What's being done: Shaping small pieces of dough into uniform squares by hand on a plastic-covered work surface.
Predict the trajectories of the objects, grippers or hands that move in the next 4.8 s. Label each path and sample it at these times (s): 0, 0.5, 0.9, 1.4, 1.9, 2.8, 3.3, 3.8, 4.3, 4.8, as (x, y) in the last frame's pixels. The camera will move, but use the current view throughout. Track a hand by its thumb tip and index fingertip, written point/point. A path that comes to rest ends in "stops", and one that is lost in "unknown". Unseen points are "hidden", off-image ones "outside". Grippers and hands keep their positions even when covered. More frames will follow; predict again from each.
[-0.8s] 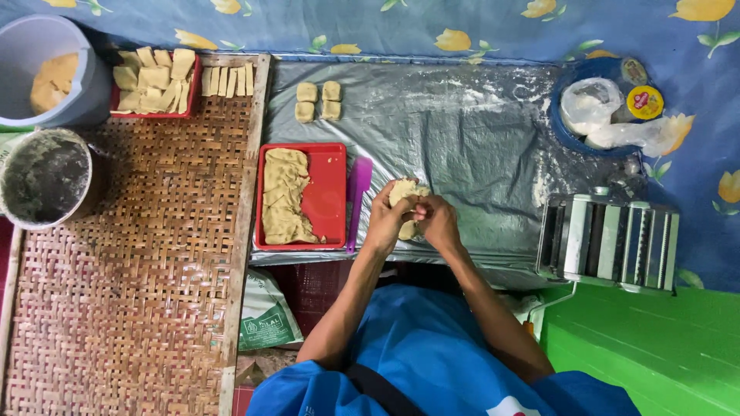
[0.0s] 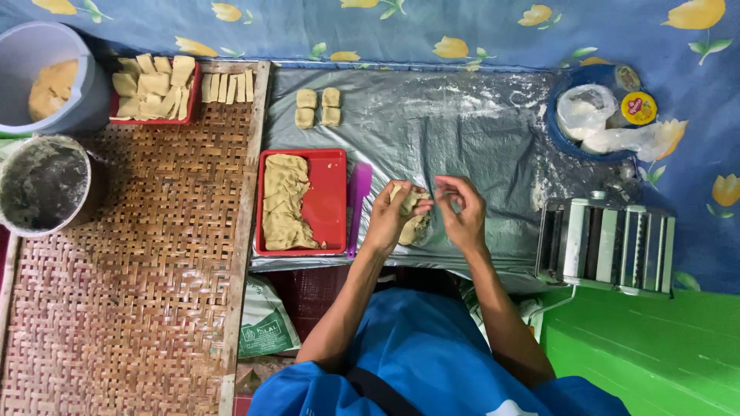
small piece of pale dough: (408, 200) (414, 204) (415, 203) (422, 206) (424, 199) (454, 186) (453, 166) (448, 150) (447, 160) (445, 171)
left hand: (408, 183)/(414, 186) (404, 187)/(416, 176) (429, 203)/(423, 190) (434, 200)/(430, 196) (441, 201)/(429, 185) (474, 177)/(464, 174) (468, 168)/(459, 156) (459, 156)/(450, 153) (465, 148)/(455, 151) (450, 157)/(448, 157)
right hand: (437, 192)/(436, 178) (403, 219)/(413, 174) (411, 215)/(411, 195) (410, 214)/(409, 187) (420, 209)/(417, 175) (442, 213)/(437, 163) (440, 184)/(439, 142) (429, 159)/(443, 120) (434, 168)/(443, 137) (430, 193)/(433, 153)

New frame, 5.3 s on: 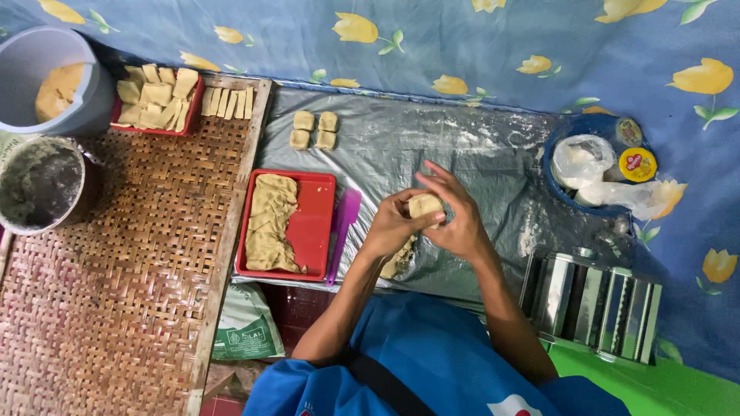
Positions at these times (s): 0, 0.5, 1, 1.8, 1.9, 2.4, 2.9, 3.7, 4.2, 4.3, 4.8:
left hand: (446, 214)/(438, 192) (448, 221)/(438, 201) (431, 207)/(428, 208) (449, 213)/(439, 200) (443, 203)/(436, 195) (430, 198)/(425, 193) (438, 198)/(432, 194) (417, 188)/(435, 200) (432, 198)/(438, 208) (429, 201)/(434, 208) (436, 209)/(428, 203)
right hand: (412, 223)/(417, 178) (417, 215)/(416, 189) (411, 232)/(411, 193) (419, 208)/(417, 184) (421, 206)/(425, 184) (413, 208)/(420, 182) (421, 214)/(425, 188) (420, 218)/(427, 187) (413, 225)/(410, 193) stops

